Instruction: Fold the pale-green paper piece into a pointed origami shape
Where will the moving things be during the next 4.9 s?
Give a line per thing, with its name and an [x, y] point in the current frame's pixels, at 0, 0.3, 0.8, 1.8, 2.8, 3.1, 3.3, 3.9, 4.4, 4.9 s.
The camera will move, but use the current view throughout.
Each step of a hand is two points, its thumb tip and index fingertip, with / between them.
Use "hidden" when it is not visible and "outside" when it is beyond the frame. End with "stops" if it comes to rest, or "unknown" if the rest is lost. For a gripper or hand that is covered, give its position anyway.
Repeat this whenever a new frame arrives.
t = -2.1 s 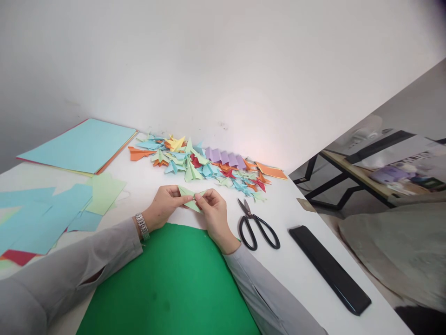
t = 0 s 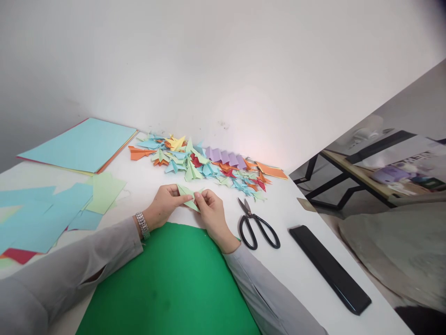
right hand: [194, 192]/[198, 202] [194, 191]/[197, 202] [194, 192]/[197, 203] [193, 192]/[196, 203] [191, 194]/[198, 210] [192, 194]/[200, 210] [195, 191]/[200, 209] [195, 190]/[197, 208] [192, 194]/[199, 211] [196, 191]/[202, 211]

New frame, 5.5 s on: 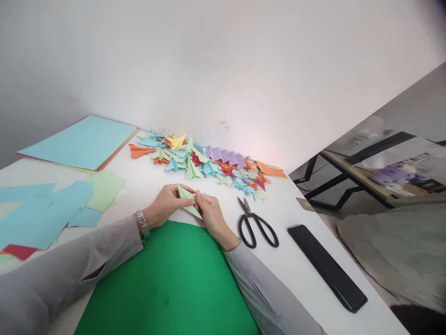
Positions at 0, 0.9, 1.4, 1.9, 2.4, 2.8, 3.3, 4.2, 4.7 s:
pale-green folded origami paper: [189, 200] [187, 201] [189, 201] [188, 199] [186, 191] [187, 190] [189, 189] [194, 188] [195, 194]
left hand: [198, 201]/[196, 193] [199, 203]/[195, 194] [200, 204]/[194, 197] [199, 197]/[194, 191] [194, 188]/[192, 192] [195, 186]/[192, 193] [199, 200]/[194, 198] [194, 198]/[190, 184] [196, 202]/[192, 189]
right hand: [197, 189]/[199, 212] [193, 191]/[198, 213] [193, 192]/[198, 213] [192, 191]/[194, 210] [194, 190]/[194, 206] [192, 192]/[193, 204] [194, 190]/[194, 204] stops

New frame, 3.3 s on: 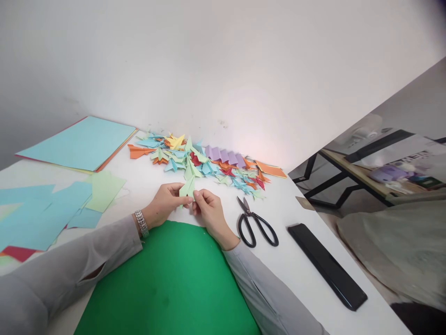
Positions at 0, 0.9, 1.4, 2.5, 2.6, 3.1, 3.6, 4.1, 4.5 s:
pale-green folded origami paper: [188, 189] [193, 188] [194, 194] [200, 198] [200, 198] [197, 195] [190, 194] stops
left hand: [198, 199]/[193, 197] [193, 198]/[189, 184] [195, 201]/[191, 189] [195, 199]/[195, 194] [194, 196]/[194, 192] [194, 189]/[192, 193] [190, 187]/[187, 193] [192, 190]/[188, 189] [191, 189]/[187, 189]
right hand: [193, 190]/[194, 203] [190, 192]/[195, 199] [191, 192]/[196, 201] [194, 193]/[196, 198] [193, 193]/[194, 198] [191, 191]/[193, 196] [188, 190]/[190, 195] stops

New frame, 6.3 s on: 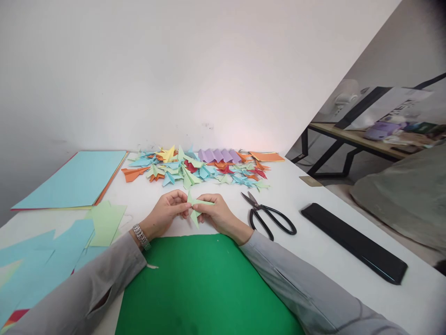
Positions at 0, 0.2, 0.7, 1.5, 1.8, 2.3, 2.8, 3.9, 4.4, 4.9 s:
left hand: [195, 204]/[187, 202] [195, 206]/[187, 202] [195, 207]/[187, 206] [196, 207]/[186, 207] [195, 208]/[186, 209] [195, 208]/[184, 209] [195, 207]/[179, 204] [194, 203]/[189, 201] [195, 204]/[188, 211] [195, 203]/[187, 211]

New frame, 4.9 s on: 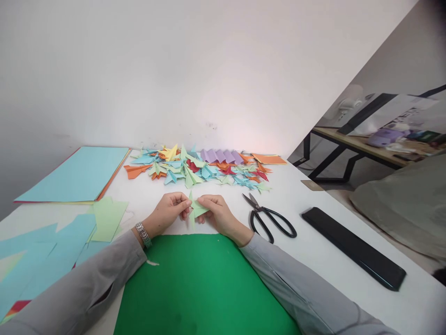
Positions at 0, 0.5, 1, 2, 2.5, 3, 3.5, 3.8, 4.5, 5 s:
pale-green folded origami paper: [196, 208] [193, 210] [194, 208] [194, 212] [193, 208] [192, 191] [188, 181] [191, 183] [199, 185] [202, 192]
left hand: [197, 202]/[189, 209] [197, 202]/[189, 209] [198, 204]/[189, 210] [199, 206]/[185, 211] [197, 200]/[187, 208] [190, 188]/[184, 194] [192, 187]/[182, 194] [195, 189]/[187, 194] [198, 190]/[195, 198] [203, 201]/[201, 206]
right hand: [196, 199]/[195, 211] [191, 204]/[194, 209] [190, 209]/[195, 212] [189, 212]/[195, 213] [189, 205]/[193, 209] [205, 182]/[197, 199] [193, 191]/[193, 193] [193, 192]/[195, 193] [192, 190]/[195, 199] [193, 189]/[204, 211]

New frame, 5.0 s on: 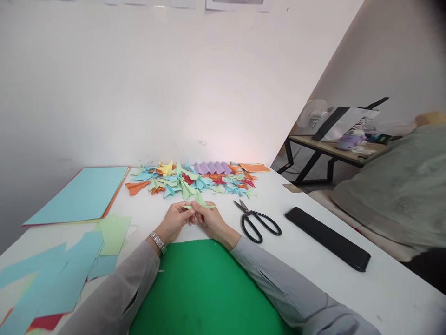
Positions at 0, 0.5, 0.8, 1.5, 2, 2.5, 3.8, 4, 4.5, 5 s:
pale-green folded origami paper: [199, 202] [199, 203] [199, 203] [188, 199] [188, 196] [193, 200] [187, 207] stops
left hand: [200, 209]/[199, 214] [200, 211]/[198, 215] [200, 211]/[198, 216] [197, 202]/[192, 212] [196, 201]/[195, 207] [192, 204]/[190, 198] [190, 202]/[188, 201] [189, 203]/[189, 193] [187, 201]/[188, 191] [193, 205]/[192, 199]
right hand: [191, 200]/[202, 219] [190, 203]/[199, 221] [191, 202]/[200, 221] [194, 198]/[193, 220] [193, 200]/[196, 219] [198, 195]/[197, 214] [191, 208]/[193, 206] [196, 210]/[192, 210] [193, 211]/[192, 203] [195, 206]/[193, 202]

